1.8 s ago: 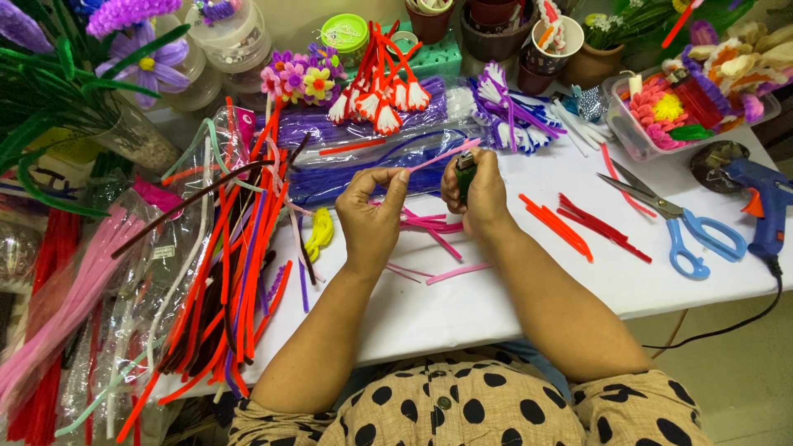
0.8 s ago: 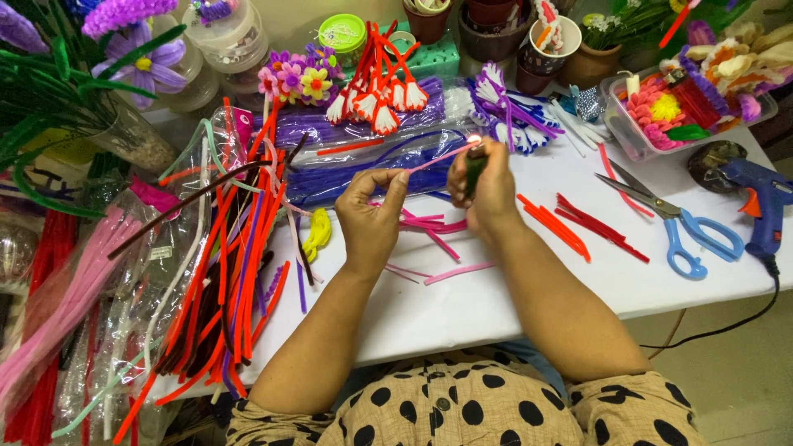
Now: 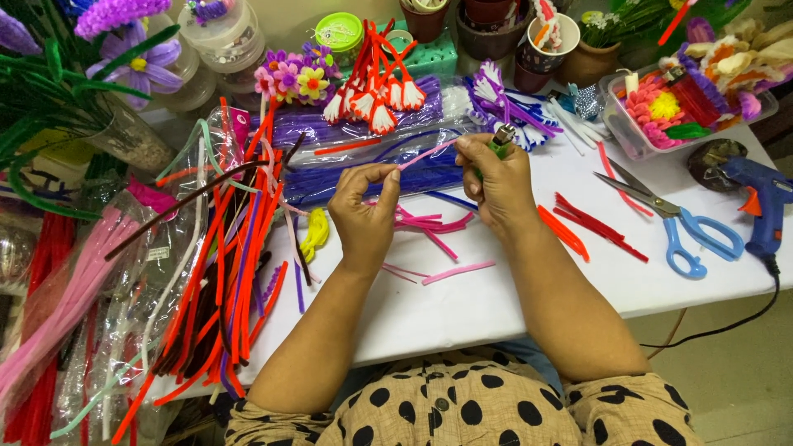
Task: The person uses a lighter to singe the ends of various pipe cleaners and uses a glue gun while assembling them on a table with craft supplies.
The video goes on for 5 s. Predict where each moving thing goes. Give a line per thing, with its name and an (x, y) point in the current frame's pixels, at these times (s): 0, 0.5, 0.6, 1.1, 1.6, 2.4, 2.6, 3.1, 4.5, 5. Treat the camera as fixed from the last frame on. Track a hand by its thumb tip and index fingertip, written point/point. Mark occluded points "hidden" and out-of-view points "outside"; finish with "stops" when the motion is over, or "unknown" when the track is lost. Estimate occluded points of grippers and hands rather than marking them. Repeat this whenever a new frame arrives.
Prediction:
green lighter: (499, 144) (504, 140) (504, 140) (492, 142) (429, 202) (426, 196) (431, 190) (445, 179) (487, 160) (471, 169)
short light pink pipe cleaner: (431, 152) (429, 152) (429, 152) (423, 151) (425, 156) (438, 165) (435, 162) (424, 159) (411, 151) (414, 169)
right hand: (460, 138)/(461, 143) (463, 134)/(465, 137) (463, 135)/(465, 138) (459, 132)/(457, 133) (423, 165)/(416, 210) (425, 171)/(416, 210) (432, 167)/(420, 206) (450, 152)/(434, 191) (505, 117)/(473, 142) (438, 165)/(439, 161)

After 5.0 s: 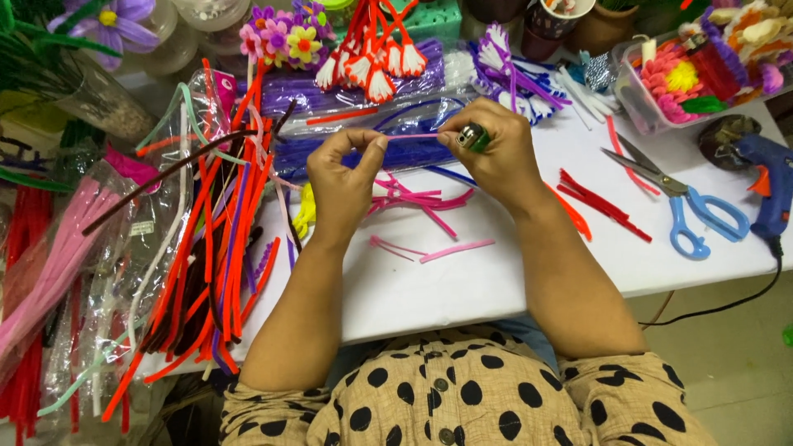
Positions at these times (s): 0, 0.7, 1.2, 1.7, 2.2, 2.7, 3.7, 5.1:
green lighter: (475, 139) (436, 221) (438, 240) (455, 187) (460, 166) (474, 178) (492, 148) (465, 178)
short light pink pipe cleaner: (415, 136) (411, 246) (405, 252) (424, 244) stops
short light pink pipe cleaner: (457, 249) (457, 249) (457, 249) (420, 213) (418, 189) (427, 182) (431, 184) (421, 178)
left hand: (386, 139)/(384, 141) (382, 243)/(371, 245) (379, 260)/(384, 249) (408, 238)/(409, 227) (427, 172)/(425, 167) (429, 189)/(433, 174) (435, 185)/(437, 169) (430, 175)/(432, 160)
right hand: (439, 134)/(441, 130) (442, 240)/(453, 233) (457, 268)/(451, 251) (452, 218)/(448, 215) (419, 188)/(420, 172) (433, 166)/(430, 158) (443, 164)/(441, 165) (436, 153)/(434, 158)

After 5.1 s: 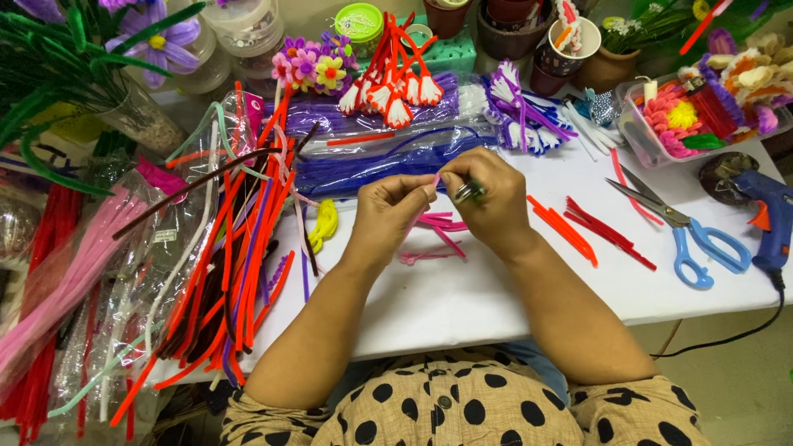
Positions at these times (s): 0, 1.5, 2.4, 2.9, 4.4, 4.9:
green lighter: (470, 193) (483, 175) (492, 177) (457, 212) (469, 174) (475, 175)
short light pink pipe cleaner: (432, 186) (437, 191) (424, 209) (422, 215) (412, 185) (424, 179)
left hand: (437, 189)/(439, 176) (438, 199)/(438, 191) (440, 189)/(440, 179) (444, 189)/(442, 179) (414, 167)/(397, 138) (409, 172)/(407, 160)
right hand: (443, 169)/(442, 174) (442, 188)/(443, 186) (446, 175)/(446, 174) (443, 172)/(444, 178) (424, 197)/(429, 175) (434, 191)/(436, 185)

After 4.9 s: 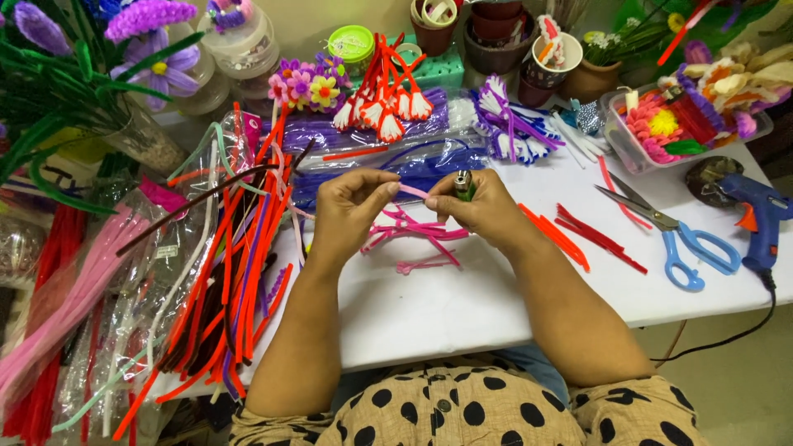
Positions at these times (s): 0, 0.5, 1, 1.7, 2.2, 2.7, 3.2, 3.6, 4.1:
green lighter: (465, 187) (470, 181) (444, 192) (438, 209) (435, 207) (441, 201) (451, 196) (445, 201) (442, 207)
short light pink pipe cleaner: (415, 192) (419, 193) (415, 153) (444, 165) (454, 167) (455, 169) (451, 166) (440, 158) (444, 159)
left hand: (400, 185)/(398, 174) (402, 195)/(399, 189) (387, 173)/(388, 173) (409, 182)/(411, 181) (419, 183)/(419, 183) (420, 185)/(420, 185) (416, 182)/(418, 182) (406, 177)/(406, 178) (406, 180)/(408, 181)
right hand: (425, 204)/(427, 198) (432, 203)/(432, 198) (434, 179)/(424, 185) (432, 178)/(428, 216) (431, 184)/(426, 220) (443, 180)/(434, 215) (454, 170)/(441, 208) (461, 163)/(432, 212) (443, 178)/(436, 218)

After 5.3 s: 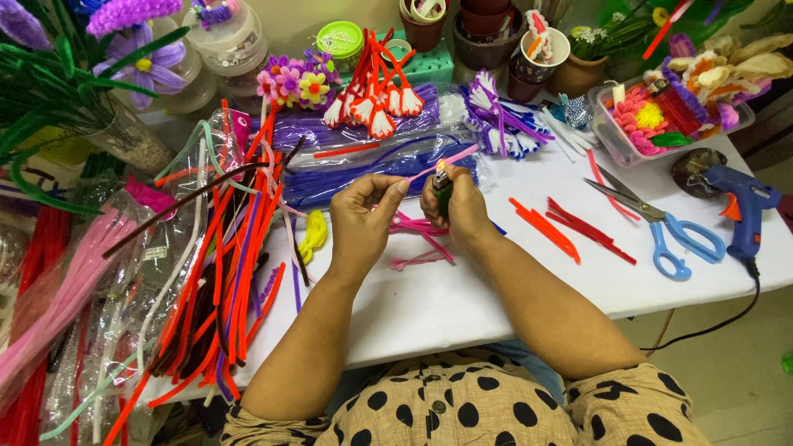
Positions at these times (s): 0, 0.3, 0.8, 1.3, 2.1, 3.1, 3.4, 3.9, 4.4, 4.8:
green lighter: (442, 192) (451, 187) (462, 177) (452, 186) (436, 199) (495, 154) (494, 155) (486, 154) (439, 199) (435, 200)
short light pink pipe cleaner: (442, 164) (442, 162) (437, 161) (440, 165) (445, 171) (424, 163) (425, 166) (419, 164) (429, 164) (430, 163)
left hand: (407, 181)/(407, 180) (407, 182)/(407, 180) (404, 182)/(405, 179) (409, 183)/(409, 183) (411, 185)/(410, 184) (399, 179)/(398, 173) (387, 171)/(397, 177) (392, 176)/(395, 177) (401, 178)/(402, 180) (401, 179)/(402, 182)
right hand: (446, 164)/(433, 204) (455, 158)/(440, 197) (468, 150)/(451, 189) (456, 159)/(441, 197) (434, 172)/(426, 211) (455, 147)/(453, 150) (455, 147)/(454, 150) (459, 145)/(449, 142) (438, 166)/(426, 208) (436, 165)/(423, 209)

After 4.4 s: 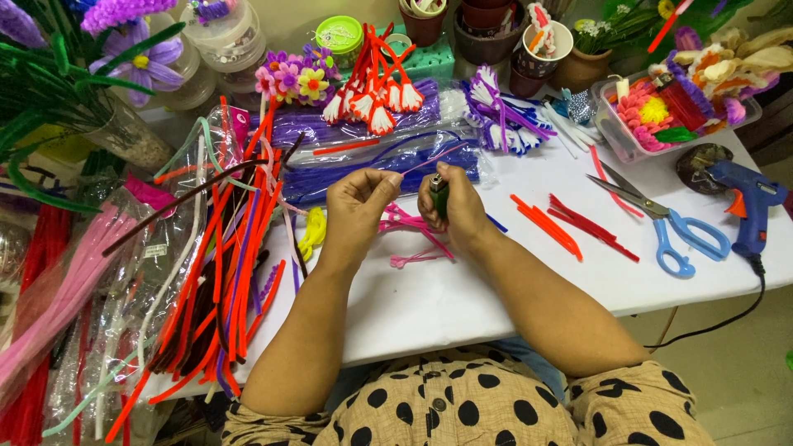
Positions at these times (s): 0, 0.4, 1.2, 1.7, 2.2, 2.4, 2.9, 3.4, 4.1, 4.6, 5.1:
green lighter: (440, 196) (436, 197) (450, 184) (455, 193) (433, 250) (426, 253) (414, 267) (412, 257) (412, 214) (406, 226) (568, 203)
short light pink pipe cleaner: (430, 160) (430, 160) (430, 166) (415, 190) (413, 254) (401, 256) (396, 264) (397, 258) hidden hidden hidden
thin singed pink pipe cleaner stems: (418, 259) (418, 259) (418, 259) (418, 259) (418, 259) (397, 260) (393, 268) (393, 262) hidden hidden hidden
bunch of pink and white pipe cleaner flowers: (406, 221) (406, 221) (406, 221) (406, 221) (406, 221) (406, 221) (406, 221) (406, 221) (389, 221) (390, 220) (527, 194)
left hand: (402, 174)/(402, 176) (402, 175)/(402, 178) (404, 179)/(405, 181) (398, 189)/(400, 188) (347, 180)/(343, 164) (330, 166)/(327, 153) (384, 221)/(393, 202) (364, 203)/(369, 189) (363, 189)/(358, 173) (364, 189)/(360, 173) (440, 190)/(429, 184)
right hand: (439, 162)/(427, 204) (437, 162)/(424, 206) (457, 154)/(439, 195) (424, 185)/(427, 178) (451, 261)/(442, 254) (445, 259)/(437, 252) (432, 275)/(421, 258) (430, 274)/(427, 266) (419, 222)/(421, 213) (425, 222)/(424, 218) (563, 220)/(546, 201)

